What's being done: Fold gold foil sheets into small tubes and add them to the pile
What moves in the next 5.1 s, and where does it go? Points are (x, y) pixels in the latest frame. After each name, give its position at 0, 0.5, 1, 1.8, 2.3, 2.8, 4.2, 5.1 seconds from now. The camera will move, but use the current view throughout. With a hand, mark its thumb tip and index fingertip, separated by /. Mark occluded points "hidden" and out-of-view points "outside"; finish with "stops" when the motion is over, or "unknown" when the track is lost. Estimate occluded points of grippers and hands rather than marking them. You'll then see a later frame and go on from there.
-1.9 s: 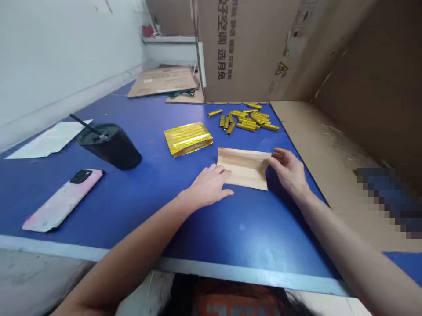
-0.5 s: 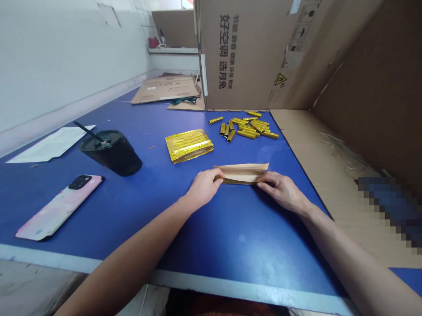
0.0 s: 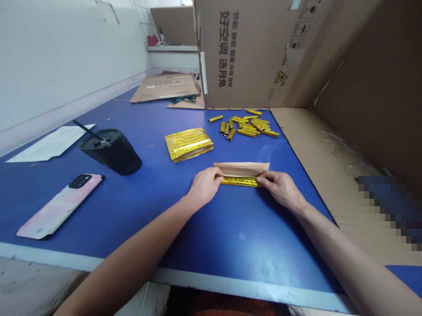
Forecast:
left hand: (220, 178)/(223, 177) (220, 177)/(221, 176) (220, 177)/(221, 175) (218, 176)/(219, 173) (239, 194)/(238, 179) (252, 209)/(248, 184) (239, 197)/(240, 187) (240, 202)/(244, 185)
right hand: (259, 178)/(259, 186) (257, 178)/(256, 182) (256, 178)/(256, 181) (256, 176)/(260, 179) (256, 176)/(260, 178) (255, 177)/(259, 181) (247, 194)/(249, 190) (257, 182)/(258, 186)

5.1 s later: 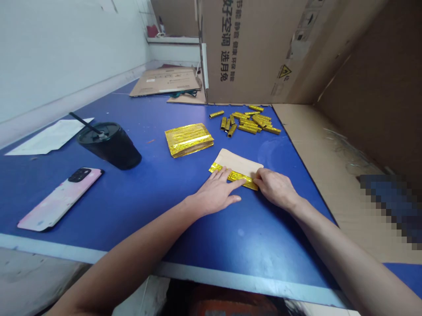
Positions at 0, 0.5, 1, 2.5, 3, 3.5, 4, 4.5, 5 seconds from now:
gold foil sheet with tan paper backing: (236, 169) (236, 170) (235, 167) (248, 205) (246, 195) (245, 192) (244, 184) (243, 179) (243, 180)
left hand: (239, 198)/(244, 181) (245, 211)/(248, 185) (239, 203)/(234, 173) (243, 202)/(245, 188) (245, 213)/(239, 191) (245, 214)/(244, 187) (240, 214)/(239, 181) (238, 184)/(238, 182) (230, 183)/(230, 188)
right hand: (256, 179)/(258, 183) (255, 177)/(254, 179) (239, 199)/(240, 178) (247, 187)/(243, 187) (247, 184)/(249, 177) (245, 188)/(242, 173) (259, 194)/(250, 182) (259, 184)/(252, 189) (256, 179)/(261, 183)

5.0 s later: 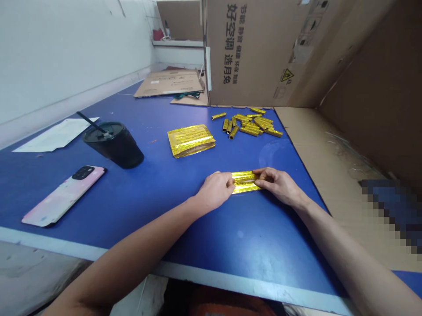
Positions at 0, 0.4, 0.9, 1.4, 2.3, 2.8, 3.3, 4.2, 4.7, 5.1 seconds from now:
gold foil sheet with tan paper backing: (243, 182) (243, 182) (243, 182) (244, 181) (244, 182) (251, 193) stops
left hand: (231, 184)/(231, 189) (230, 184)/(232, 186) (229, 184)/(235, 184) (232, 188)/(239, 188) (233, 189)/(240, 185) (263, 231)/(250, 208) (256, 228)/(251, 207) (255, 236)/(261, 207) (253, 254)/(257, 208) (255, 268)/(253, 211)
right hand: (257, 181)/(262, 185) (255, 181)/(260, 185) (254, 181)/(259, 185) (256, 180)/(257, 177) (256, 182)/(250, 178) (259, 178)/(250, 174) unknown

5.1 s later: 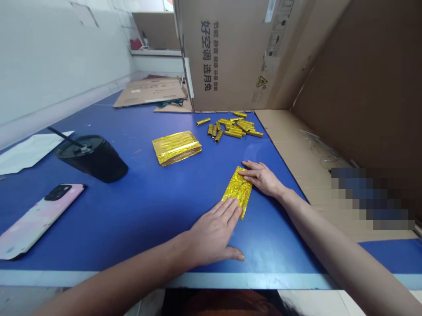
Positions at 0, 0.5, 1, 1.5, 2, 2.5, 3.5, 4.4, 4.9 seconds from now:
gold foil sheet with tan paper backing: (237, 192) (235, 191) (237, 190) (237, 190) (237, 191) (236, 192) (235, 197) (237, 197) (237, 202)
left hand: (247, 262)/(242, 209) (248, 263)/(245, 211) (247, 261)/(244, 212) (247, 261)/(244, 212) (247, 261)/(244, 212) (260, 261)/(246, 212) (237, 218)/(242, 202) (242, 232)/(243, 201) (241, 244)/(245, 204)
right hand: (244, 177)/(237, 173) (243, 175)/(245, 163) (240, 198)/(247, 167) (250, 166)/(258, 153) (230, 202)/(226, 180) (227, 176)/(229, 158) (223, 183)/(225, 159) (222, 179)/(227, 154) (220, 188)/(214, 174)

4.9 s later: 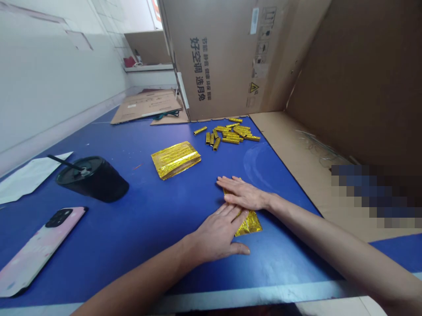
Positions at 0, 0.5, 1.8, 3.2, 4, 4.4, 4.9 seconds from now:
left hand: (251, 255)/(250, 211) (250, 240)/(251, 218) (242, 219)/(247, 216) (241, 218)/(247, 215) (242, 206)/(244, 192) stops
right hand: (224, 198)/(217, 183) (243, 199)/(234, 185) (258, 236)/(248, 229) (255, 254)/(240, 234) (255, 256)/(241, 237) (262, 231)/(245, 217) (265, 235)/(246, 226)

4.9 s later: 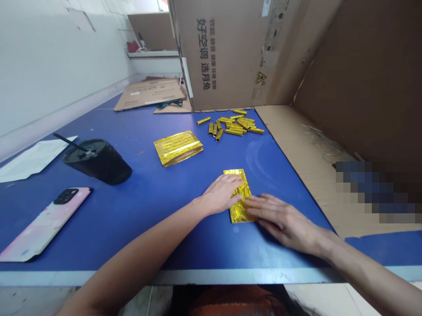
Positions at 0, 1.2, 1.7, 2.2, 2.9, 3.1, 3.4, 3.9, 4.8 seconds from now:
gold foil sheet with tan paper backing: (239, 195) (238, 187) stops
left hand: (242, 196)/(244, 185) (241, 196)/(245, 184) (239, 184)/(243, 182) (240, 201)/(235, 190) (236, 195)/(233, 196) (236, 195)/(234, 196) (237, 194)/(239, 190) stops
right hand: (262, 222)/(244, 213) (247, 197)/(242, 200) (247, 193)/(243, 198) (247, 193)/(244, 198) (248, 192)/(242, 194) (248, 192)/(242, 194) (248, 192)/(245, 194) (249, 192)/(245, 187) (255, 195)/(249, 195)

